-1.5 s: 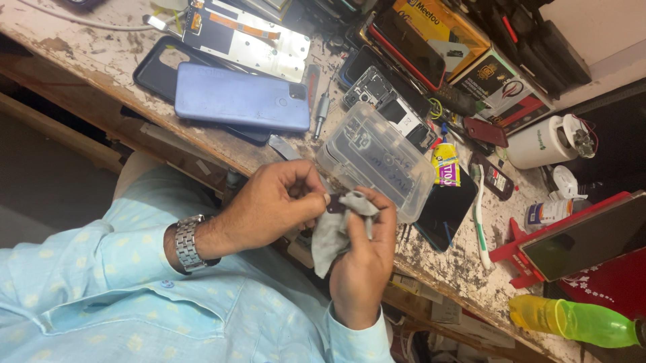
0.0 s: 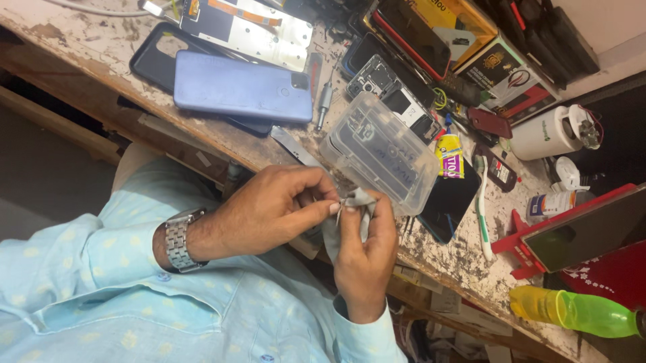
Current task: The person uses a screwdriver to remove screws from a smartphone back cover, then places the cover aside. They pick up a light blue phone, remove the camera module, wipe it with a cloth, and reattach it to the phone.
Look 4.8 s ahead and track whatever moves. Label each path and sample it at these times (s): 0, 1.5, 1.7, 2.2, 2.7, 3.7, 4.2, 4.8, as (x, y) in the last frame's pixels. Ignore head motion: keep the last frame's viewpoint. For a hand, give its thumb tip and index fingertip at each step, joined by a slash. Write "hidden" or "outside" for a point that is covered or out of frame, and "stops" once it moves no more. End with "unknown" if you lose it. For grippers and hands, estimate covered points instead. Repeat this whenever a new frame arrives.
grey cleaning cloth: (341, 222) hidden (471, 234) (466, 230) (473, 245) stops
small black camera lens cover: (340, 209) (321, 202) (314, 193) (309, 198) (313, 174) (309, 172) (306, 168) (333, 175)
light blue smartphone: (243, 89) (243, 89) (243, 89) (243, 89) (243, 89) (243, 89) (243, 89) (263, 98)
left hand: (331, 211)/(327, 206) (312, 201)/(311, 203) (304, 190)/(304, 194) (292, 187)/(296, 195) (292, 168)/(295, 179) (292, 175)/(291, 182) (291, 172)/(293, 177) (273, 119)/(254, 82)
right hand: (350, 206)/(347, 200) (451, 209)/(460, 209) (466, 216)/(475, 214) (460, 207)/(474, 199) (330, 187)/(337, 163) (320, 183)/(327, 167) (306, 182)/(321, 163) (330, 189)/(348, 171)

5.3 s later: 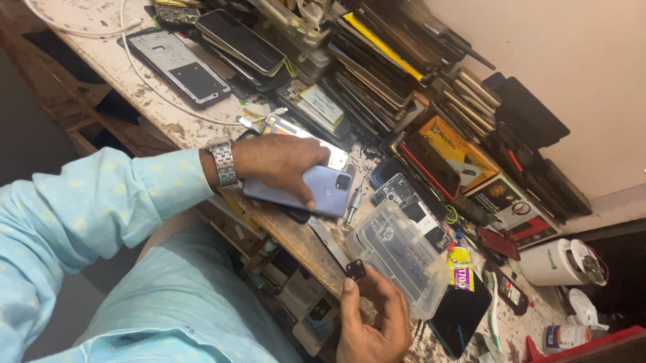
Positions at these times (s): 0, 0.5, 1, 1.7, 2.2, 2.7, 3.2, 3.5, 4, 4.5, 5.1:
small black camera lens cover: (355, 269) (355, 258) (358, 249) (342, 254) (322, 238) (315, 261) (313, 266) (310, 266) (316, 276) (318, 276) (320, 271)
light blue smartphone: (300, 189) (297, 175) (295, 219) (310, 261) (314, 264) (307, 282) (301, 282) (298, 283) stops
yellow glue tube: (460, 269) (460, 269) (460, 269) (460, 269) (460, 269) (460, 269) (454, 261) (459, 263) hidden hidden (476, 268)
left hand: (311, 205)/(317, 169) (318, 170)/(320, 150) (311, 204)/(330, 176) (332, 260)/(338, 248) (314, 248)/(332, 242) (303, 268)/(328, 258) (301, 276)/(325, 264) (301, 278)/(324, 266) (308, 289)/(327, 273) stops
right hand: (351, 282)/(366, 268) (350, 269)/(369, 257) (353, 267)/(373, 250) (338, 264)/(350, 244) (444, 258)/(450, 251) (475, 246)/(488, 252) (463, 244)/(472, 247) (475, 241)/(483, 246) (467, 240)/(475, 244) (461, 243)/(478, 247) (471, 255)/(480, 238)

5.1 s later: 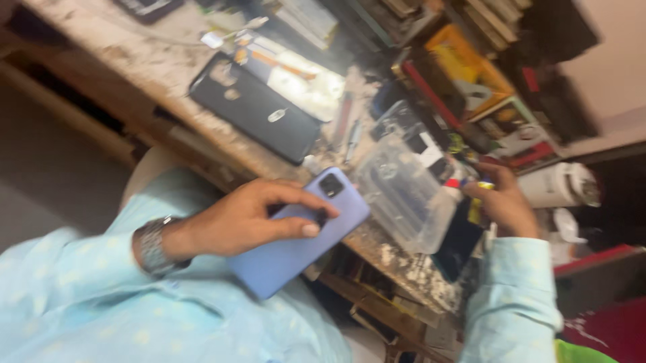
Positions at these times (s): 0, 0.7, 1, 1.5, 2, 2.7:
small black camera lens cover: (321, 218) (316, 216) (306, 218) stops
yellow glue tube: (477, 202) (483, 204) (479, 215) (494, 225) (481, 246) (478, 252)
left hand: (310, 234)/(330, 217) (304, 230)/(325, 217) (297, 229)/(320, 218) stops
right hand: (467, 185)/(476, 167) (470, 197)/(487, 174) (465, 210)/(470, 174) (474, 223)/(482, 181) (459, 238)/(452, 202) (472, 267)/(479, 216)

